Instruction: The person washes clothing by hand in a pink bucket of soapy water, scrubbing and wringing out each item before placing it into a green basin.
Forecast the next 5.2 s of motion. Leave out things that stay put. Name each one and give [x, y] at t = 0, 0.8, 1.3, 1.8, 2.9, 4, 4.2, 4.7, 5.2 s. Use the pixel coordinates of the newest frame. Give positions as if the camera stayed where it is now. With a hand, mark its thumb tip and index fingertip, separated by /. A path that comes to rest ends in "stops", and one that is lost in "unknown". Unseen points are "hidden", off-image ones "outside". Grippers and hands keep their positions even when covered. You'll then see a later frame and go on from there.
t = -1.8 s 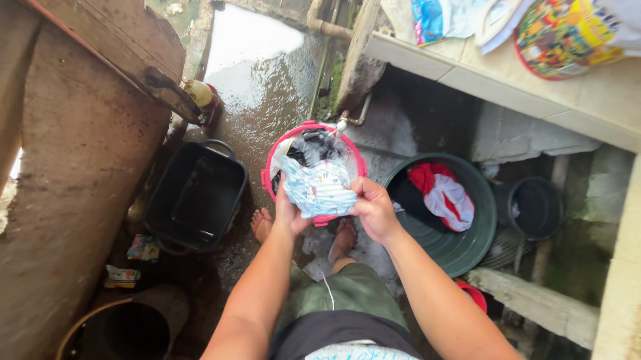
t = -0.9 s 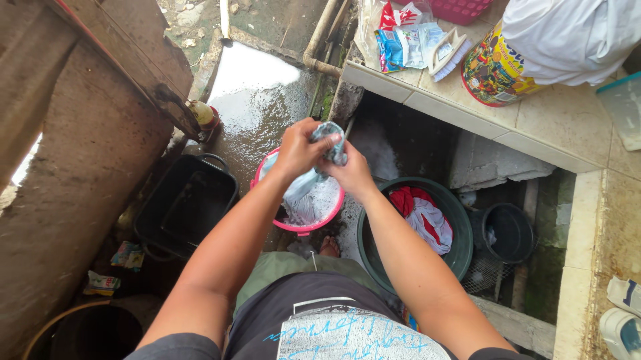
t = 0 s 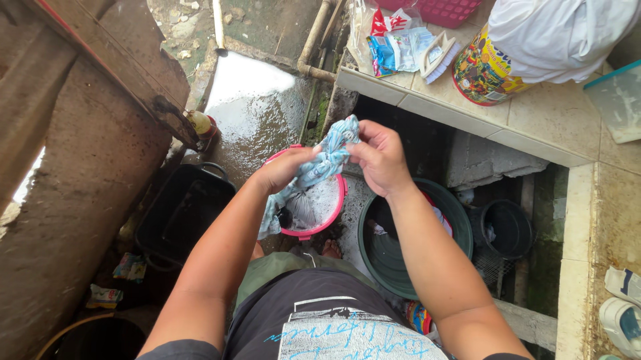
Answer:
light blue patterned pants: [319, 166] [399, 90] [420, 56] [332, 152] [305, 202] [311, 198] [313, 185] [338, 131] [367, 120]
left hand: [317, 150]/[328, 160] outside outside [270, 133]/[287, 119] [295, 215]/[302, 205] [289, 199]/[293, 184] [284, 185]/[289, 170] [278, 127]/[288, 86] [283, 80]/[295, 67]
right hand: [348, 146]/[344, 135] outside outside [394, 160]/[378, 131] [310, 224]/[313, 200] [330, 205]/[330, 189] [341, 192]/[336, 176] [400, 136]/[397, 99] [428, 112]/[417, 71]

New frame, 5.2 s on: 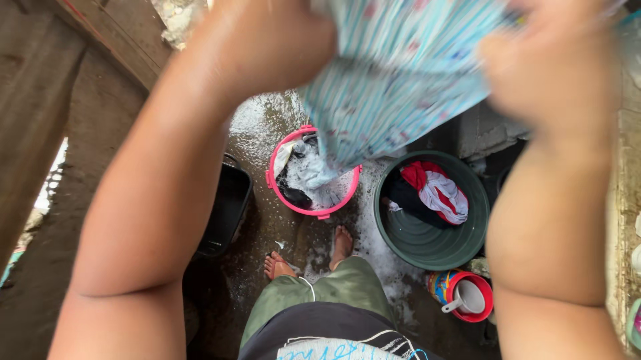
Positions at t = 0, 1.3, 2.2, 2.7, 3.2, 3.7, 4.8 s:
light blue patterned pants: [396, 80] [340, 213] [331, 163] [437, 100] [395, 118] [326, 168] hidden
left hand: [298, 44]/[310, 28] [316, 205]/[320, 196] [298, 168]/[302, 144] [320, 24]/[318, 18] [335, 72]/[362, 9] [304, 184]/[299, 154] [309, 211]/[315, 201]
right hand: [468, 62]/[452, 15] [329, 220]/[333, 200] [365, 176]/[359, 154] [583, 64]/outside [499, 111]/[468, 61] [351, 184]/[348, 155] [326, 216]/[327, 209]

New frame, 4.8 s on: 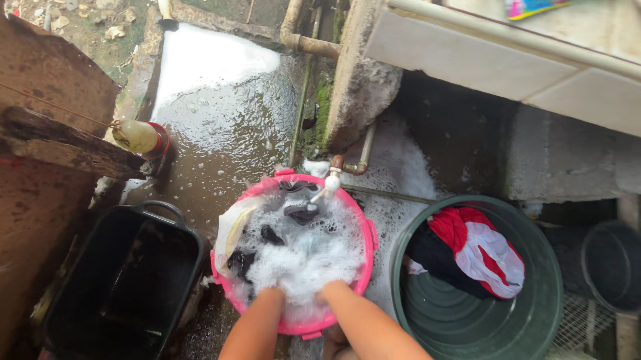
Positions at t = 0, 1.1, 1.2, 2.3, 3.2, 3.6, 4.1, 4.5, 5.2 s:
light blue patterned pants: hidden hidden hidden [313, 300] [302, 284] [301, 286] [300, 288] [322, 293] hidden

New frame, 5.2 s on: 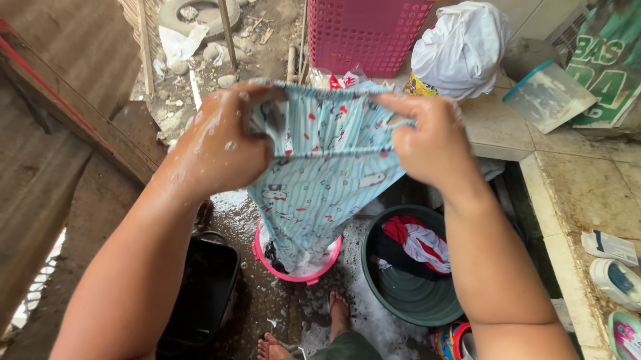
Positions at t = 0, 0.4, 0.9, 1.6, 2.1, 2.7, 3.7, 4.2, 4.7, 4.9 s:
light blue patterned pants: [320, 165] [308, 211] [303, 251] [303, 283] [303, 274] [303, 204] [279, 142] [282, 193] [318, 149] [335, 152]
left hand: [257, 143]/[280, 100] [274, 214]/[282, 184] [288, 254]/[288, 245] [294, 281]/[297, 271] [286, 276]/[293, 264] [295, 209]/[284, 200] [284, 121]/[280, 108] [248, 218]/[220, 207] [319, 187]/[314, 175] [313, 183]/[302, 159]
right hand: [403, 129]/[378, 99] [348, 199]/[338, 190] [320, 265]/[315, 241] [314, 283]/[315, 279] [319, 274]/[316, 268] [328, 195]/[318, 192] [292, 196]/[294, 192] [308, 185]/[292, 161] [345, 141]/[334, 108] [393, 131]/[381, 109]

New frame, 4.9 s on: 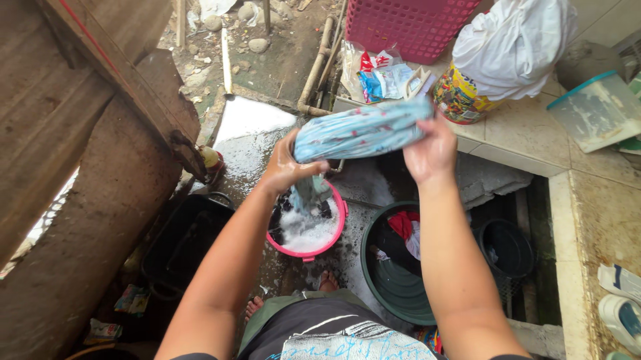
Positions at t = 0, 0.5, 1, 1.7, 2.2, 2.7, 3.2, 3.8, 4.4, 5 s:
light blue patterned pants: [356, 135] [338, 160] [306, 160] [302, 177] [313, 163] [314, 161] [297, 176] [291, 198] [291, 196] [295, 192]
left hand: [326, 164]/[319, 137] [351, 163]/[358, 132] [275, 130]/[278, 136] [307, 143]/[297, 138] [329, 136]/[321, 122] [301, 138]/[297, 138] [297, 151]/[307, 158] [318, 182]/[324, 181] [321, 177]/[330, 182] [324, 166]/[334, 176]
right hand: [423, 124]/[415, 96] [354, 154]/[311, 164] [340, 123]/[315, 134] [297, 196]/[295, 169] [357, 140]/[297, 154] [342, 129]/[336, 137] [283, 177]/[292, 173] [285, 209]/[284, 206] [288, 207]/[289, 206] [297, 203]/[298, 202]

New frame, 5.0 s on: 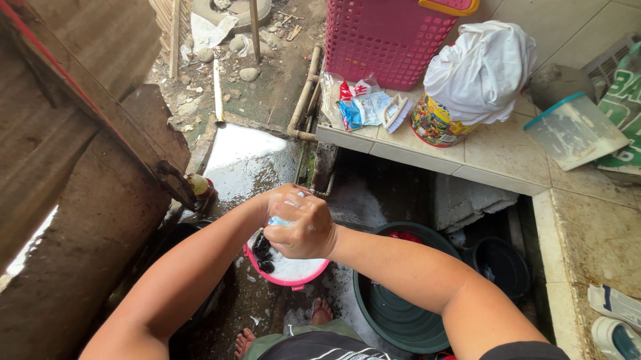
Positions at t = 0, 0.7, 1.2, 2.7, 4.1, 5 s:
light blue patterned pants: [281, 220] [296, 174] [318, 217] [400, 245] stops
grey garment: hidden hidden hidden [289, 227] [291, 233] [288, 213]
left hand: [309, 194]/[319, 203] [286, 152]/[283, 150] [344, 220]/[334, 199] [270, 286]/[266, 290] [272, 245]/[272, 252] [292, 228]/[297, 222]
right hand: [275, 236]/[274, 235] [319, 194]/[325, 178] [316, 249]/[342, 205] [331, 270]/[330, 246] [295, 253]/[297, 248] [340, 229]/[334, 225]

